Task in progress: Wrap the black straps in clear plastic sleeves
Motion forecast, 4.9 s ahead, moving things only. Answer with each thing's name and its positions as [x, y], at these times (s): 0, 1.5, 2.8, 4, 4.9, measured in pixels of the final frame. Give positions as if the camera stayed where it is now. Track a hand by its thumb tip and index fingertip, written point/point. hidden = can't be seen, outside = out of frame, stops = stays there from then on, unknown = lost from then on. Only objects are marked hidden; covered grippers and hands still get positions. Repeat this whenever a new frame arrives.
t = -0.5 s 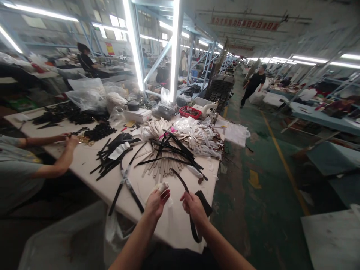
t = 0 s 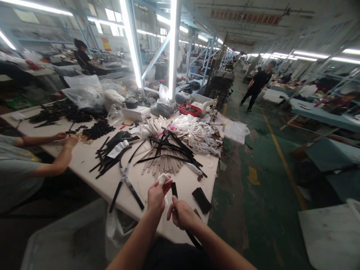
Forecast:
black strap: [183, 219] [182, 219] [181, 220] [172, 203] [175, 211]
clear plastic sleeve: [164, 180] [165, 183] [165, 184] [157, 182] [162, 191]
left hand: [165, 178]/[166, 176] [167, 181]/[168, 181] [165, 181]/[166, 182] [165, 187]/[166, 190] [168, 193]/[172, 195]
right hand: [175, 193]/[169, 220] [171, 193]/[168, 218] [169, 195]/[168, 220] [170, 196]/[169, 207] [169, 205]/[169, 213]

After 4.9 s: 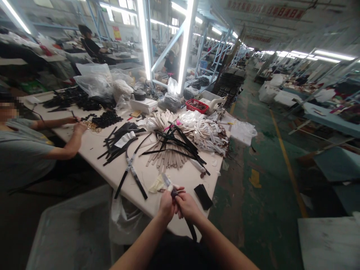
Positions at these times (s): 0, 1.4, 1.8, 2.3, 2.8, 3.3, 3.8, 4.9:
black strap: [180, 204] [183, 209] [186, 207] [182, 197] [181, 198] [186, 195] [185, 203] [181, 205]
clear plastic sleeve: [168, 183] [171, 191] [172, 186] [172, 184] [172, 183] [178, 180] [176, 188] [174, 192]
left hand: [174, 186]/[177, 188] [172, 186]/[174, 185] [175, 183]/[177, 184] [183, 190]/[185, 194] [180, 190]/[184, 192] [180, 179]/[185, 183] [184, 189]/[189, 194] [177, 190]/[181, 192]
right hand: [175, 197]/[174, 205] [178, 201]/[177, 210] [181, 201]/[181, 209] [182, 200]/[183, 212] [181, 199]/[181, 211] [188, 199]/[185, 211] [185, 204]/[184, 216] [184, 209]/[182, 218]

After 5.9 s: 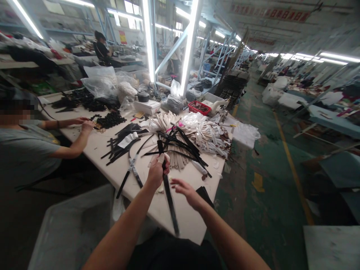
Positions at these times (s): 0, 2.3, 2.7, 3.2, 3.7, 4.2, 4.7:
black strap: [166, 184] [121, 177] [133, 161] stops
clear plastic sleeve: [166, 184] [126, 164] [133, 155] stops
black strap: [173, 151] [173, 151] [173, 151] [174, 152] [173, 150] [179, 169] [189, 186]
left hand: [167, 154]/[168, 160] [129, 164]/[128, 164] [141, 165]/[138, 161] [137, 210]/[134, 202] unknown

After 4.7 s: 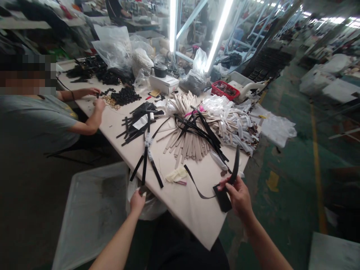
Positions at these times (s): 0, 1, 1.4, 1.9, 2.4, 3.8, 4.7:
black strap: [219, 192] [215, 232] [205, 242] [214, 234] hidden [210, 227] [207, 221]
clear plastic sleeve: hidden hidden [178, 205] [204, 222] [191, 197] [191, 187] [199, 190]
left hand: [144, 194]/[143, 190] [146, 190]/[146, 187] [176, 221]/[183, 212] [199, 218]/[200, 217] [198, 199]/[197, 201] [188, 180]/[191, 181] [206, 197]/[206, 200]
right hand: [227, 183]/[226, 179] [206, 209]/[205, 210] [195, 207]/[192, 218] [202, 199]/[199, 206] unknown

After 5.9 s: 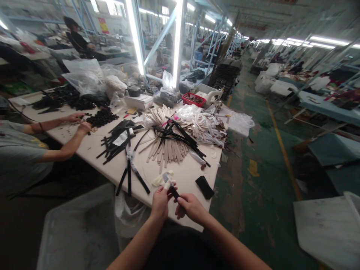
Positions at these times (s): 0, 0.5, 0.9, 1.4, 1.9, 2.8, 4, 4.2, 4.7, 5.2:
black strap: [182, 204] [186, 210] [184, 205] [186, 195] [189, 192] [187, 197] [176, 178] [172, 176] [172, 177] [175, 184]
clear plastic sleeve: [168, 180] [177, 195] [168, 179] [175, 186] [176, 175] [177, 186] [170, 156] [162, 151] [167, 163] [173, 177]
left hand: [173, 183]/[174, 184] [176, 184]/[180, 188] [175, 180]/[180, 183] [187, 189]/[191, 193] [190, 187]/[197, 192] [178, 183]/[184, 183] [176, 175]/[178, 176] [171, 166]/[174, 168] [171, 161]/[175, 163] [170, 163]/[173, 163]
right hand: [176, 196]/[175, 204] [179, 199]/[179, 209] [182, 201]/[180, 211] [184, 196]/[183, 206] [189, 194]/[187, 205] [187, 198]/[185, 208] [177, 188]/[176, 195] [175, 189]/[172, 194] [174, 185]/[172, 194] [174, 183]/[173, 192]

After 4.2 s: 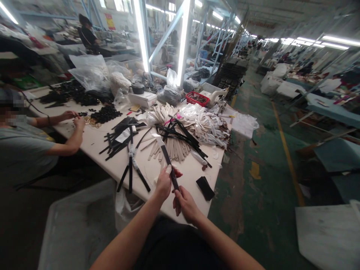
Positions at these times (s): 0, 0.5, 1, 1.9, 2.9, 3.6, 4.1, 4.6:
black strap: [173, 176] [173, 177] [176, 184] [178, 188] [166, 171] [178, 184] [169, 178] [137, 154]
clear plastic sleeve: [164, 150] [168, 162] [174, 177] [177, 184] [165, 169] [176, 176] [157, 160] [139, 144]
left hand: [172, 166]/[176, 168] [173, 161]/[176, 163] [172, 163]/[175, 163] [179, 169]/[181, 171] [165, 164]/[163, 161] [172, 171]/[175, 174] unknown
right hand: [176, 189]/[173, 195] [175, 185]/[173, 194] [175, 184]/[173, 193] [174, 141]/[173, 143] [183, 208]/[187, 190] [180, 190]/[176, 197] [180, 210]/[180, 221] [181, 206]/[178, 208]

